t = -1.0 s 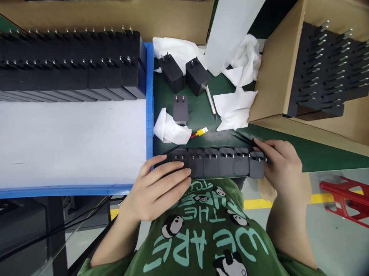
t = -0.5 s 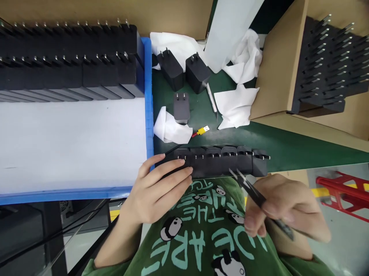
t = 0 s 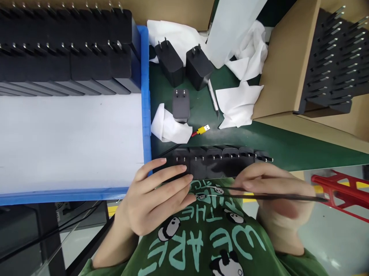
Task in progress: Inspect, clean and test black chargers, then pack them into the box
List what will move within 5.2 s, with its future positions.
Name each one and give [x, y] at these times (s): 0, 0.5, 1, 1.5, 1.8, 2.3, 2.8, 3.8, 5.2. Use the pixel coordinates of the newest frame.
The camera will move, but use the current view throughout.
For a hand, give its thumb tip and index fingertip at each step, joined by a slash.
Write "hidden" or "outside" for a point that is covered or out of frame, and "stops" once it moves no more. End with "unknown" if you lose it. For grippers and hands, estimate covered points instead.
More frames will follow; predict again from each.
black tweezers: [262, 203] [259, 196] [256, 196] [256, 195] [256, 195] [255, 195] [254, 196] [277, 194] [270, 196]
left hand: [191, 188]/[189, 189] [192, 189]/[189, 189] [192, 188]/[189, 188] [192, 189]/[189, 191] [191, 189]/[188, 191] [191, 189]/[188, 192] [191, 189]/[190, 190] [193, 189]/[197, 185] [185, 187]/[190, 190]

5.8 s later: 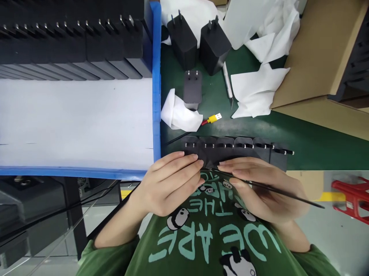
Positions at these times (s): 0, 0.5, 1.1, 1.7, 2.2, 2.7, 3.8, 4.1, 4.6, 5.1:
black tweezers: [270, 188] [271, 189] [268, 191] [271, 193] [269, 194] [269, 195] [278, 195] [290, 193] [292, 194] [273, 196]
right hand: [227, 180]/[229, 176] [229, 180]/[232, 175] [227, 180]/[228, 176] [228, 183]/[229, 177] [228, 183]/[229, 177] [227, 183]/[228, 178] [232, 187]/[237, 183] [238, 185]/[251, 176] [241, 186]/[254, 177] [229, 183]/[231, 180]

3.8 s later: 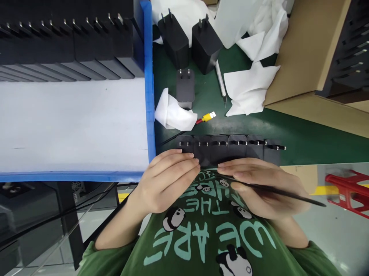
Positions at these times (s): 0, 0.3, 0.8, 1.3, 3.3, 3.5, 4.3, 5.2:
black tweezers: [271, 189] [280, 188] [281, 189] [265, 193] hidden [297, 145] [256, 133] [256, 133]
silver craft knife: [221, 81] [221, 81] [221, 81] [221, 81] [221, 81] [221, 81] [234, 50] [259, 192]
left hand: [191, 172]/[199, 171] [194, 171]/[200, 172] [193, 174]/[199, 171] [194, 172]/[200, 170] [194, 175]/[201, 173] [191, 176]/[204, 171] [197, 172]/[194, 147] [196, 161]/[205, 139]
right hand: [227, 184]/[230, 179] [233, 182]/[243, 172] [235, 183]/[246, 173] [224, 180]/[226, 177] unknown

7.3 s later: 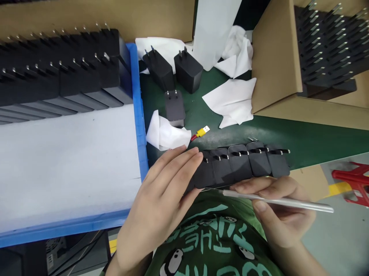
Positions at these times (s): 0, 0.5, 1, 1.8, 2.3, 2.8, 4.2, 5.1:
silver craft knife: [276, 201] [276, 201] [273, 201] hidden hidden hidden [279, 147] [279, 147]
bunch of three black chargers: [204, 169] [204, 169] [204, 169] [204, 169] [204, 169] [204, 169] [182, 170] [199, 167]
left hand: [195, 181]/[204, 155] [195, 182]/[203, 156] [195, 182]/[204, 157] [185, 200]/[206, 192] [187, 198]/[199, 185] [188, 210]/[192, 199] [181, 190]/[168, 146] [218, 196]/[201, 133]

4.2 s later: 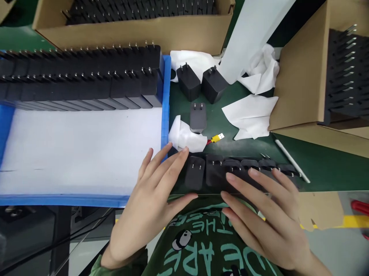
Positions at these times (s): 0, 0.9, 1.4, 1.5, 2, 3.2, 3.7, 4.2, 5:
bunch of three black chargers: [196, 172] [214, 172] [215, 171] [215, 170] [216, 211] hidden hidden [217, 236] [158, 189]
bunch of three black chargers: [268, 172] [268, 172] [261, 173] [261, 172] [359, 190] [322, 200] [327, 199] [326, 207] [234, 169]
left hand: [194, 190]/[190, 151] [226, 201]/[220, 146] [239, 185]/[226, 159] [244, 187]/[227, 163] unknown
right hand: [228, 201]/[222, 194] [262, 196]/[295, 144] [240, 192]/[244, 155] [241, 188]/[243, 157] outside/[323, 143] outside/[303, 149] outside/[312, 147] outside/[312, 162] [221, 178]/[247, 143]

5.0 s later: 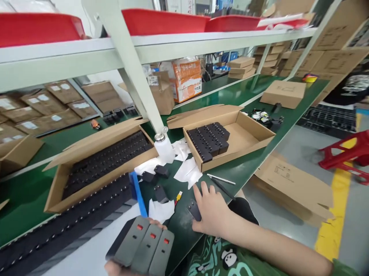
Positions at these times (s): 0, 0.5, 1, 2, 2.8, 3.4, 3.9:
bunch of three black chargers: [144, 245] hidden hidden [236, 133] [236, 143] [232, 142] [225, 146]
bunch of three black chargers: [197, 209] [239, 125] [230, 126] [244, 125] [231, 124] stops
right hand: [191, 222]/[192, 188] [235, 125]/[233, 117] [227, 126]/[223, 121] [239, 125]/[234, 123] [234, 144]/[230, 141] [235, 146]/[231, 143] [226, 150]/[225, 148]

